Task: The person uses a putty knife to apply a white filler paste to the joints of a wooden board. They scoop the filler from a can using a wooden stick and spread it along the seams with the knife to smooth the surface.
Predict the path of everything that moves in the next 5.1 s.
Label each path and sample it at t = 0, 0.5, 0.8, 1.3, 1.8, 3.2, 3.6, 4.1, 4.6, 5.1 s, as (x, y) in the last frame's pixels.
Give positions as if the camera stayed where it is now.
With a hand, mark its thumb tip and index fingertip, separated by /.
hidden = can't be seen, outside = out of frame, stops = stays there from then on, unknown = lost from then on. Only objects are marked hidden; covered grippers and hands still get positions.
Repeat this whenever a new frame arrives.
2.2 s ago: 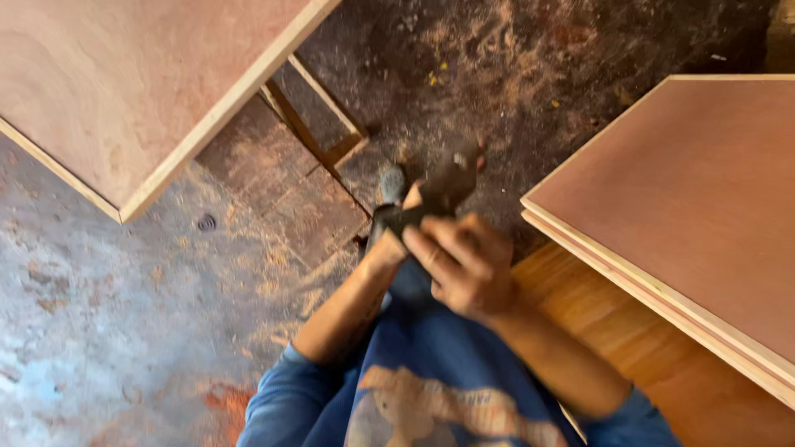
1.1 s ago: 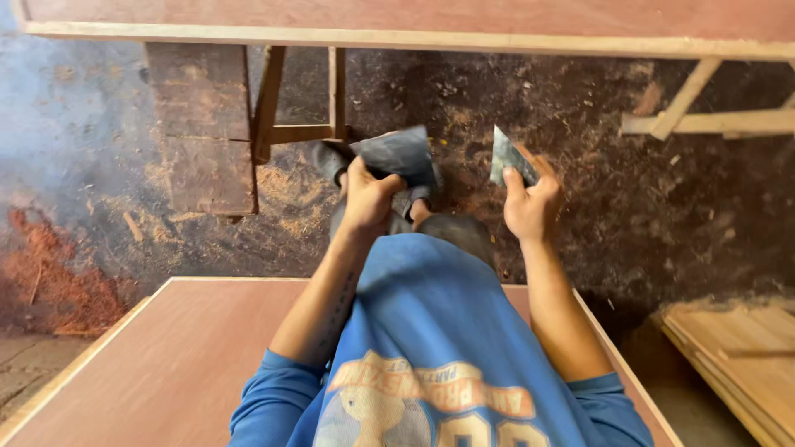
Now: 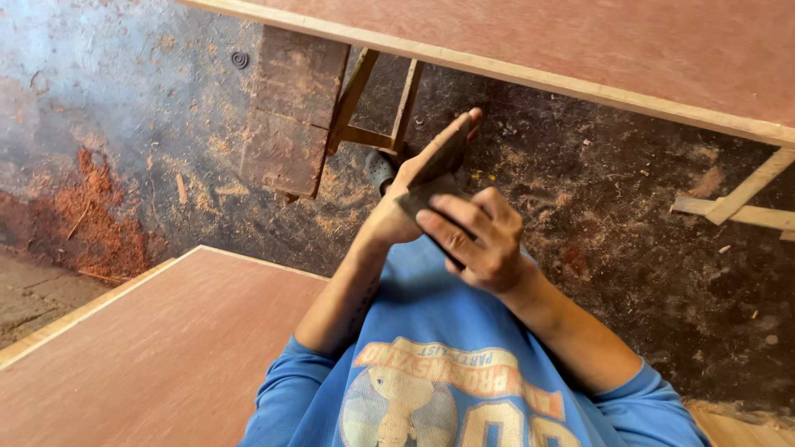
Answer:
large metal scraper blade: (445, 154) (430, 157) (423, 146) (392, 148) (470, 122) (635, 242) (605, 249) (687, 178) outside outside
small metal scraper blade: (431, 209) (457, 143) (453, 154) (446, 169) (441, 182) (425, 164) (508, 169) (596, 110) (709, 65) (708, 73)
left hand: (466, 199)/(467, 113) (436, 171)/(443, 94) (443, 171)/(445, 105) (413, 183)/(418, 112) (455, 204)/(453, 151) (434, 186)/(430, 134) (517, 189)/(521, 165) (602, 130)/(602, 110) (711, 67)/(712, 70) outside
right hand: (441, 232)/(422, 211) (461, 155)/(454, 125) (459, 144)/(430, 120) (411, 144)/(407, 135) (478, 101)/(479, 108) (638, 222)/(666, 216) (616, 253)/(624, 246) (705, 186)/(701, 186) outside outside

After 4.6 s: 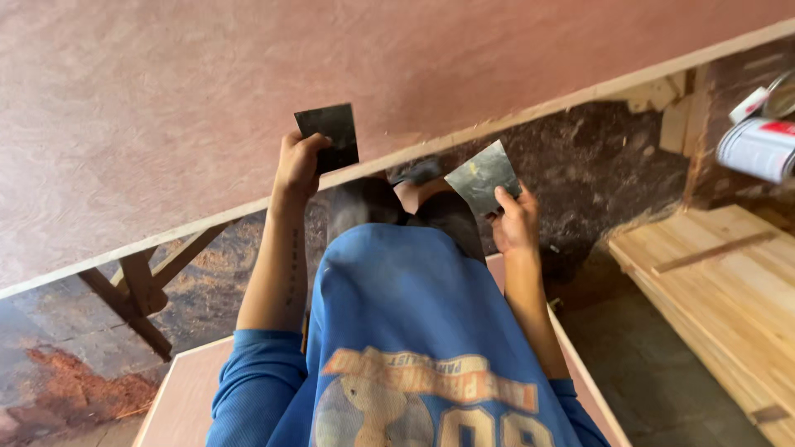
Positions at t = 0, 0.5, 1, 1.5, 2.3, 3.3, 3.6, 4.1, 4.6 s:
large metal scraper blade: (484, 178) (474, 108) (493, 135) (470, 127) (439, 26) outside outside outside outside
white and red filler can: (760, 149) (760, 149) (784, 147) (750, 83) (557, 70) (634, 66) (649, 62) (662, 62) (704, 46)
wide flat wooden stick: hidden outside outside outside (679, 43) (741, 73) (747, 54) (706, 50) (686, 59)
left hand: (329, 143)/(335, 140) (479, 145)/(482, 135) (494, 154)/(483, 141) (446, 144)/(454, 134) (452, 52)/(470, 48) (607, 19)/(605, 31) (606, 13)/(603, 26) (591, 15)/(601, 25) (583, 13)/(602, 14)
right hand: (497, 188)/(498, 173) (491, 146)/(484, 132) (770, 163)/outside (758, 134)/outside outside (675, 65)/(689, 50) (694, 45)/(697, 38) (667, 47)/(662, 41) (662, 54)/(654, 51)

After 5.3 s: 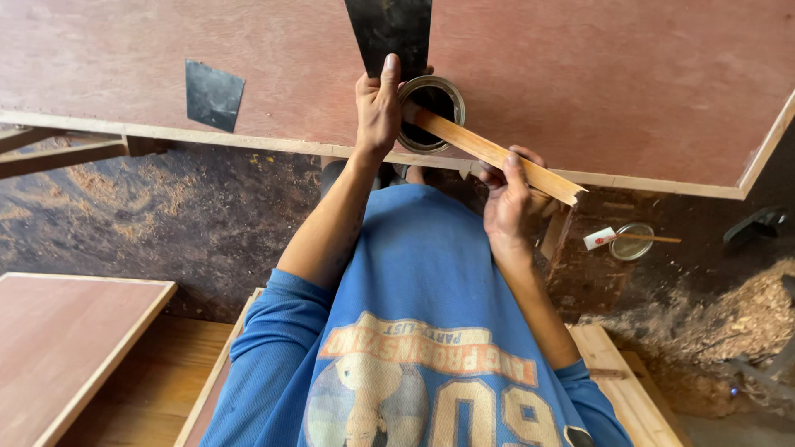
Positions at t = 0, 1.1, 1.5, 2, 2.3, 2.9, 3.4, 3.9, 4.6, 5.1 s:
large metal scraper blade: (390, 34) (343, 96) (398, 124) (387, 143) (363, 131) (375, 144) (377, 146) (370, 137) (357, 146) (339, 151)
wide flat wooden stick: (494, 154) (546, 154) (525, 153) (509, 157) (476, 192) (453, 211) (440, 185) (448, 166) (444, 164) (432, 162)
left hand: (393, 58)/(426, 76) (327, 105)/(326, 81) (364, 105)/(389, 102) (350, 122)/(380, 116) (327, 112)/(351, 113) (348, 126)/(374, 121) (341, 124)/(371, 121) (331, 117)/(359, 118) (319, 128)/(347, 122) (297, 134)/(322, 122)
right hand: (513, 157)/(515, 149) (604, 164)/(601, 156) (598, 164)/(589, 152) (572, 173)/(570, 153) (576, 259)/(529, 174) (487, 205)/(451, 182) (466, 208)/(448, 173) (485, 178)/(457, 143) (453, 174)/(443, 141) (461, 175)/(452, 135)

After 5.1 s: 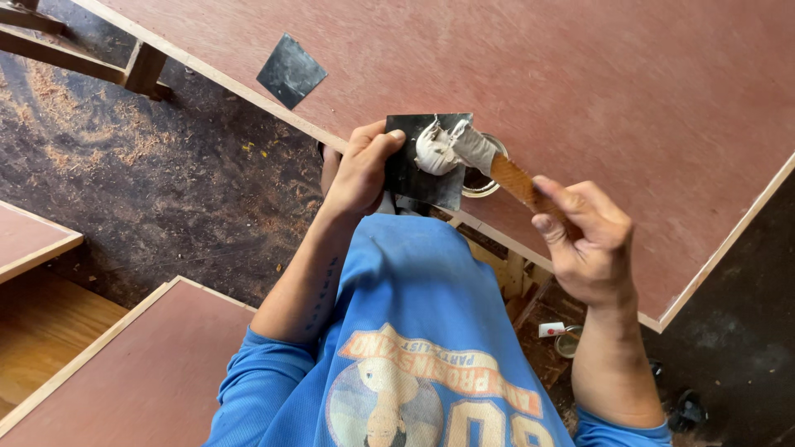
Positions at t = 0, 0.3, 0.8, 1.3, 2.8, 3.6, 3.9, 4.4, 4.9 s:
large metal scraper blade: (427, 159) (424, 150) (426, 150) (444, 141) (474, 85) (477, 86) (477, 82) (478, 84) (460, 75)
wide flat wooden stick: (532, 194) (501, 192) (523, 213) (520, 201) (551, 143) (569, 140) (592, 146) (590, 159) (560, 174)
left hand: (402, 130)/(424, 131) (383, 121)/(413, 119) (389, 128)/(413, 130) (410, 120)/(436, 125) (444, 79)/(470, 77) (450, 80)/(478, 81) (450, 78)/(477, 76) (449, 80)/(473, 77) (426, 68)/(450, 67)
right hand: (534, 216)/(543, 182) (505, 212)/(502, 182) (517, 232)/(513, 196) (527, 223)/(520, 186) (565, 168)/(551, 125) (575, 157)/(567, 120) (601, 162)/(595, 130) (595, 169)/(590, 136) (565, 192)/(561, 157)

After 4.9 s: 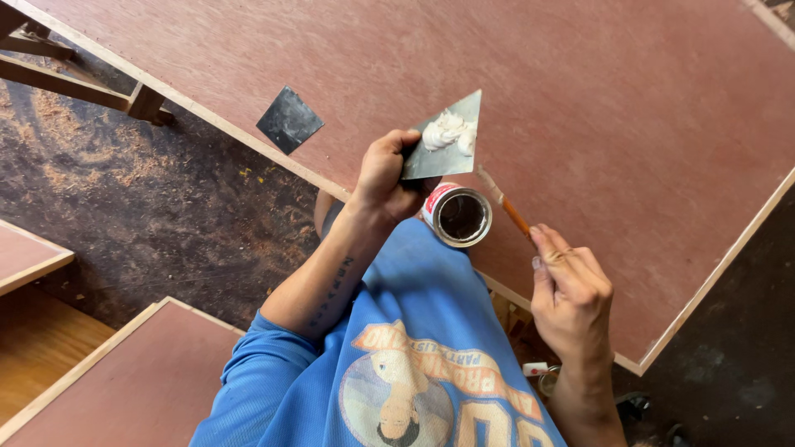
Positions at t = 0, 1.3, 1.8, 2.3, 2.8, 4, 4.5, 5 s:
large metal scraper blade: (445, 139) (407, 176) (457, 195) (550, 198) (526, 186) (520, 170) (503, 158) (483, 147)
wide flat wooden stick: (534, 238) (551, 269) stops
small white hardener tube: (534, 369) (533, 360) (556, 340) (554, 291) (502, 271) (476, 228) (482, 232) (464, 223)
thin wooden stick: hidden (568, 375) (618, 343) (672, 279) (638, 293) (560, 382) (536, 378) (549, 328)
left hand: (414, 131)/(436, 132) (377, 173)/(405, 164) (428, 194)/(460, 178) (516, 191)/(549, 193) (495, 190)/(507, 211) (462, 135)/(500, 169) (451, 120)/(499, 164) (430, 119)/(483, 151)
right hand: (538, 257)/(533, 226) (531, 351)/(530, 368) (557, 345)/(571, 354) (551, 303)/(570, 286) (490, 283)/(517, 265) (526, 323)/(555, 330) (509, 313)/(528, 310) (526, 302)/(518, 295)

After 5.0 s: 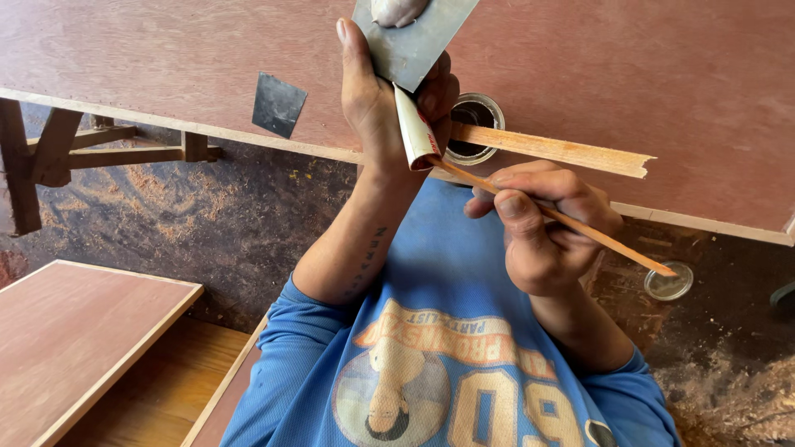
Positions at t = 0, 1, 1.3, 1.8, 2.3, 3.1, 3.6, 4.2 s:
large metal scraper blade: (411, 30) (445, 71) (460, 128) (452, 134) (407, 39) (376, 57) (295, 120) (275, 145)
small white hardener tube: (415, 129) (405, 181) (382, 208) (372, 219) (396, 148) (418, 161) (591, 193) (588, 135)
thin wooden stick: (553, 215) (647, 151) (627, 138) (617, 153) (655, 235) (525, 233) (647, 243) (652, 166)
left hand: (335, 25)/(413, 35) (374, 67)/(405, 84) (387, 101)/(428, 113) (381, 103)/(436, 107) (329, 52)/(384, 51) (323, 98)/(380, 78) (251, 156)/(289, 103) (228, 178)/(253, 122)
right hand: (512, 193)/(505, 189) (656, 157)/(634, 145) (612, 138)/(599, 131) (583, 149)/(588, 138) (576, 225)/(589, 211) (416, 203)/(446, 151) (596, 198)/(593, 198) (493, 186)/(533, 161)

